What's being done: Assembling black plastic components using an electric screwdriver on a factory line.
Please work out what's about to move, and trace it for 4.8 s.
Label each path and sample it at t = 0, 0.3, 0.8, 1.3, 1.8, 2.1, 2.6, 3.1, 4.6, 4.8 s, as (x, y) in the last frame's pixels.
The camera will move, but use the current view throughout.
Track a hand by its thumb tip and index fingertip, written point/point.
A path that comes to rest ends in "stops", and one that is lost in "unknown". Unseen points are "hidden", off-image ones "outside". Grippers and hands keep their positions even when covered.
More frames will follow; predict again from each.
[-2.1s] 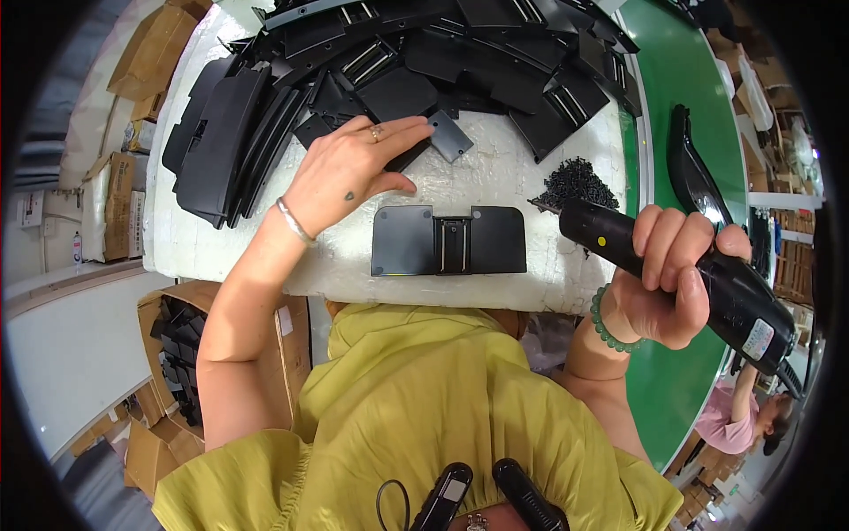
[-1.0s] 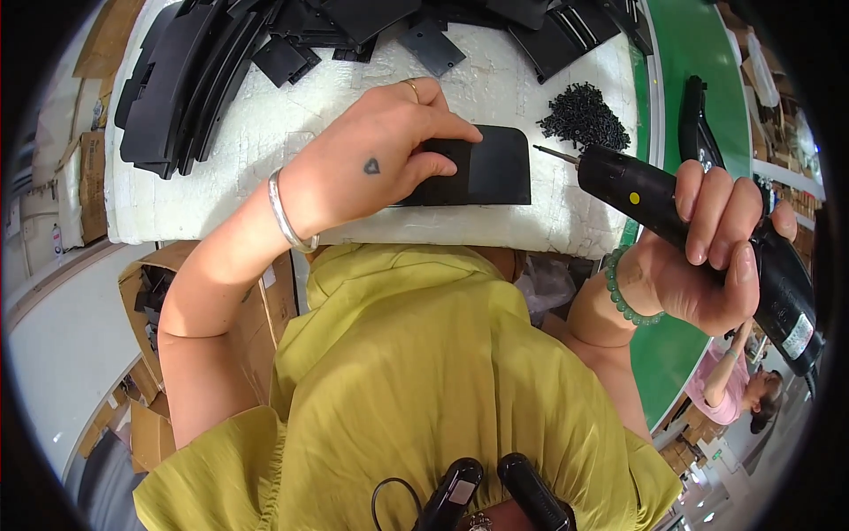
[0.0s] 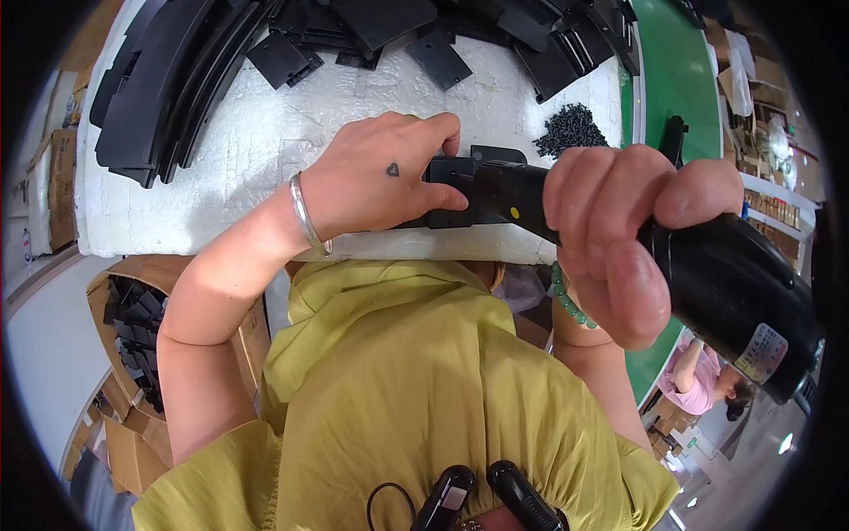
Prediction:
black electric screwdriver: (637, 246) (607, 223) (718, 198) (686, 154) (686, 157) (707, 196) (700, 268) (619, 298) (675, 243) (671, 277)
black plastic panel with metal rods: (454, 190) (449, 191) (458, 185) (446, 184) (450, 194) (450, 194) (450, 194) (450, 182) (603, 188) (593, 235)
small black cover plate: (450, 191) (449, 194) (456, 188) (438, 186) (438, 202) (438, 202) (445, 192) (453, 181) (592, 209) (584, 254)
left hand: (456, 198)/(442, 152) (455, 194)/(440, 154) (460, 200)/(452, 155) (445, 185)/(449, 138) (507, 143)/(507, 121) (525, 143)/(529, 125) (523, 184)/(545, 159) (450, 190)/(434, 140) (579, 252)/(563, 132) (493, 197)/(518, 206)
right hand: (612, 263)/(679, 198) (533, 239)/(617, 189) (768, 206)/(787, 167) (669, 124)/(685, 103) (663, 127)/(682, 104) (719, 187)/(742, 151) (718, 330)/(762, 300) (609, 345)/(684, 298) (601, 246)/(628, 168) (597, 306)/(621, 209)

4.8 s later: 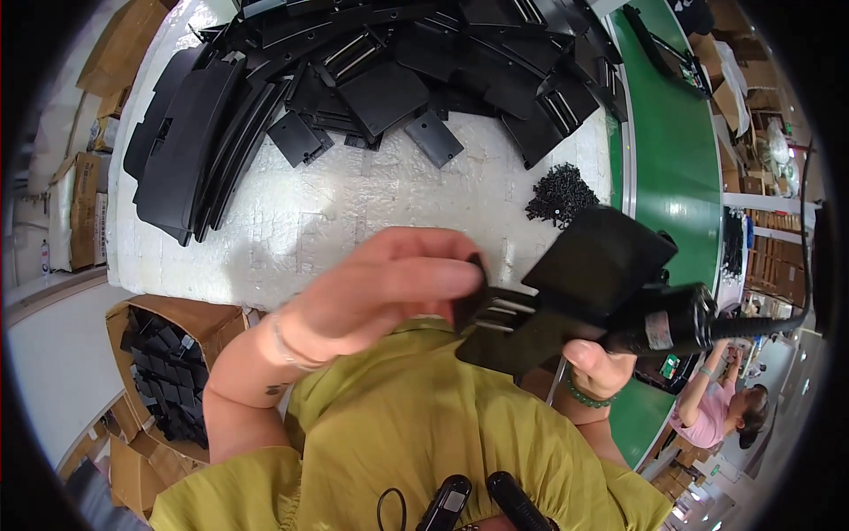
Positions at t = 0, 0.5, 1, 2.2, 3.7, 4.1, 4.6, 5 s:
black electric screwdriver: (643, 324) (590, 296) (661, 266) (679, 321) (662, 289) (656, 294) (660, 285) (660, 157)
black plastic panel with metal rods: (564, 295) (486, 210) (124, 242) stops
small black cover plate: (557, 312) (475, 227) (124, 244) stops
black plastic panel with metal rods: (554, 117) (554, 117) (554, 117) (578, 118) (436, 233) (436, 233) (440, 236) (461, 241)
small black cover plate: (432, 138) (432, 138) (432, 138) hidden (454, 179) (441, 239) (439, 239) (460, 244)
left hand: (461, 276)/(489, 278) (387, 314)/(372, 264) (94, 259)/(73, 243) (569, 147)/(579, 87) (430, 156)/(447, 129) (442, 221)/(459, 206) (434, 241)/(428, 186) (459, 252)/(456, 205)
right hand: (570, 357)/(596, 266) (570, 342)/(557, 219) (655, 255)/(648, 204) (686, 313)/(692, 273) (679, 281)/(684, 229) (678, 284)/(681, 232) (681, 278)/(684, 220) (643, 121)/(658, 101)

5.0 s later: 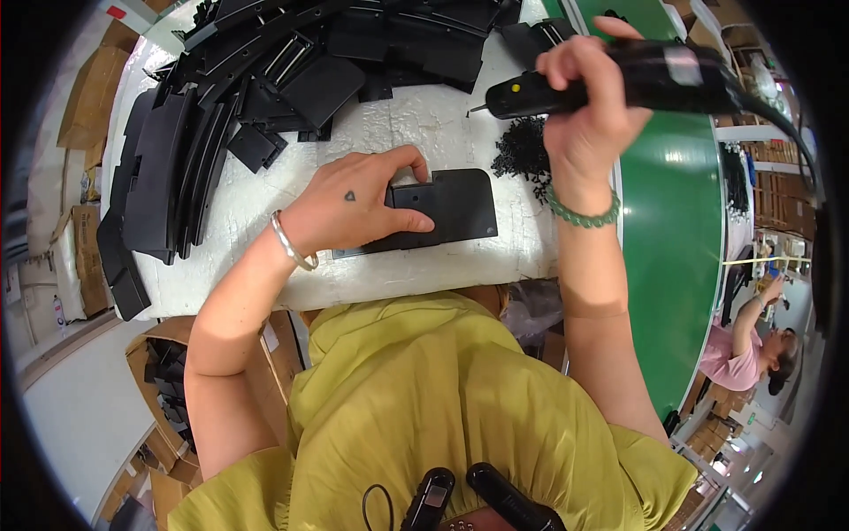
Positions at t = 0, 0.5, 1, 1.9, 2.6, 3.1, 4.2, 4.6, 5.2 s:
black electric screwdriver: (613, 80) (645, 129) (663, 220) (536, 215) (470, 194) (629, 188) (671, 215) (661, 237) (500, 270)
black plastic panel with metal rods: (417, 212) (418, 214) (418, 214) (421, 215) (422, 217) (412, 215) (397, 209) stops
left hand: (423, 225)/(413, 179) (459, 163)/(469, 117) (467, 190)/(457, 173) (419, 218)/(412, 181) (421, 218)/(416, 185) (399, 218)/(410, 178) (506, 172)/(506, 159) (501, 194)/(503, 177) (409, 210)/(390, 168)
right hand: (579, 43)/(595, 21) (685, 110)/(681, 50) (737, 267)/(773, 196) (554, 235)/(576, 105) (445, 202)/(460, 108) (684, 182)/(697, 111) (707, 216)/(735, 164) (717, 276)/(746, 229) (500, 317)/(552, 244)

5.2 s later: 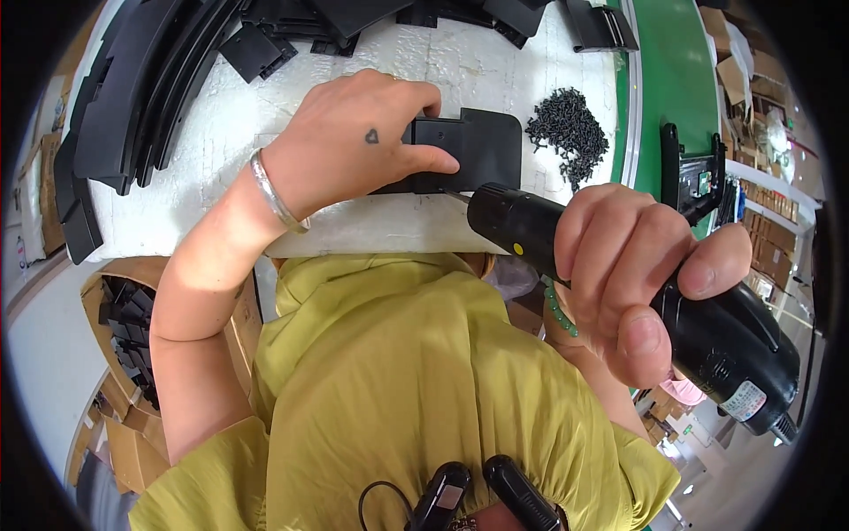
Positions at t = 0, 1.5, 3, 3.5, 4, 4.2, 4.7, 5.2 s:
black electric screwdriver: (634, 281) (669, 193) (640, 164) (667, 231) (686, 212) (679, 194) (698, 215) (712, 247)
black plastic panel with metal rods: (438, 155) (573, 135) hidden hidden hidden hidden hidden hidden
small black cover plate: (438, 155) (571, 152) hidden hidden hidden hidden hidden hidden
black plastic panel with metal rods: hidden hidden hidden outside (474, 143) (460, 173) stops
left hand: (443, 157)/(430, 104) (596, 149)/(593, 101) (70, 316)/(71, 292) outside (443, 186)/(495, 97) (435, 214)/(483, 140) (535, 145)/(552, 127) (565, 146)/(566, 135)
right hand: (618, 331)/(703, 276) (602, 198)/(632, 123) (636, 154)/(624, 79) (663, 221)/(661, 170) (695, 204)/(713, 170) (680, 174)/(696, 150) (708, 207)/(731, 175) (733, 269)/(773, 239)

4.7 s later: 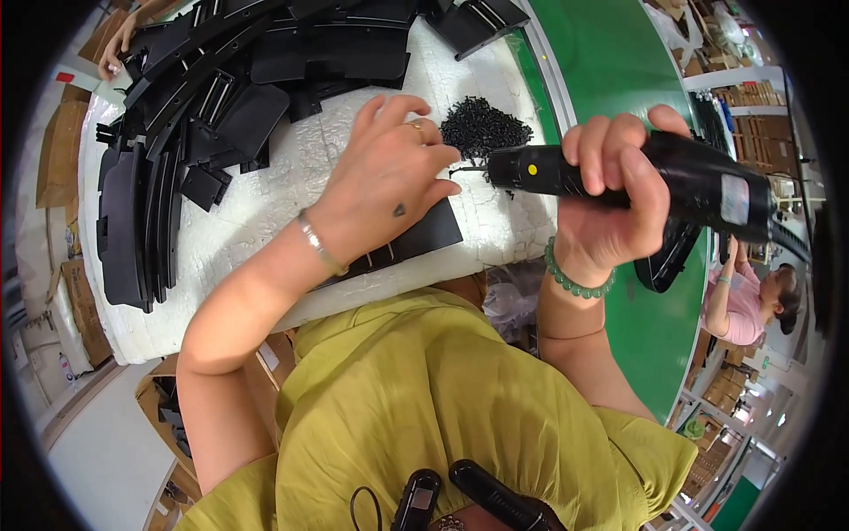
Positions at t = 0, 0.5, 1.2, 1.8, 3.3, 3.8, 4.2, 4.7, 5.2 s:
black electric screwdriver: (630, 175) (656, 210) (585, 264) (596, 243) (560, 257) (486, 277) (442, 284) (368, 290) (607, 182)
small black cover plate: (202, 186) (202, 186) (202, 186) (218, 185) (379, 232) (380, 245) (383, 245) (384, 247) (371, 236)
left hand: (446, 178)/(452, 152) (467, 167)/(464, 156) (301, 172)/(295, 142) (219, 195)/(205, 171) (380, 226)/(384, 198) (379, 236)/(371, 205) (379, 240)/(378, 209) (387, 240)/(380, 212) (362, 234)/(364, 203)
right hand: (637, 158)/(656, 99) (698, 224)/(742, 153) (616, 311)/(689, 230) (629, 276)/(679, 185) (610, 299)/(661, 214) (527, 329)/(572, 229) (463, 319)/(469, 214) (345, 309)/(368, 250) (702, 171)/(697, 102)

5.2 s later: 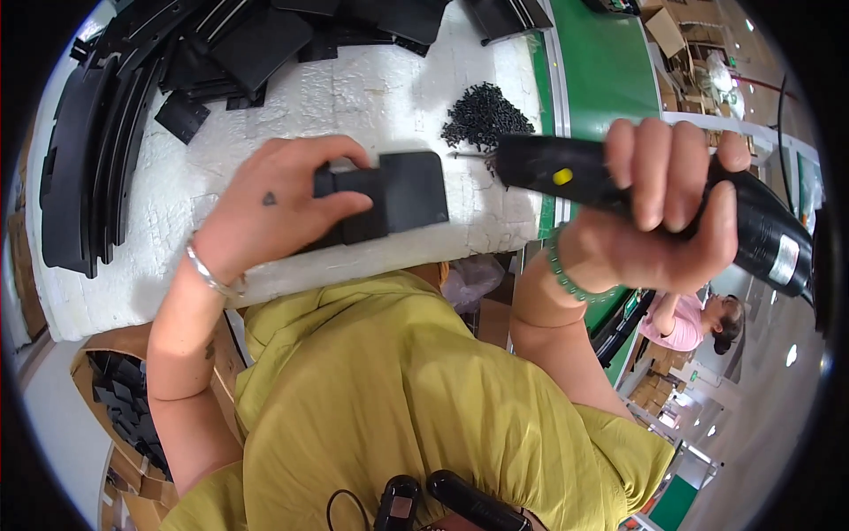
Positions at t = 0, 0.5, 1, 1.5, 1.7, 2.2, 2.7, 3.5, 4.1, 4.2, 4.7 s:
black electric screwdriver: (657, 192) (610, 158) (652, 247) (570, 279) (519, 277) (429, 328) (531, 277) (624, 201) (547, 145) (563, 155) (603, 206)
black plastic panel with metal rods: (363, 202) (348, 175) (327, 186) (327, 186) (339, 178) (341, 183) (346, 159) (510, 189) (58, 278) (52, 284) hidden
small black cover plate: (361, 204) (355, 197) (348, 190) (342, 182) (340, 179) (343, 183) (347, 160) (505, 210) (57, 281) (52, 287) hidden
left hand: (349, 201)/(356, 166) (399, 186)/(405, 149) (446, 191)/(451, 173) (340, 141)/(348, 73) (347, 178)/(331, 124) (351, 185)/(330, 142) (343, 154)/(333, 107) (113, 198)/(145, 116) (49, 304)/(49, 297) unknown
right hand: (727, 203)/(741, 161) (610, 129)/(623, 106) (699, 288)/(732, 244) (595, 330)/(667, 265) (526, 313)/(599, 231) (380, 380)/(458, 313) (551, 347)/(622, 229) (557, 251)/(560, 134) (539, 138)/(512, 73) (556, 146)/(532, 81) (615, 196)/(607, 137)

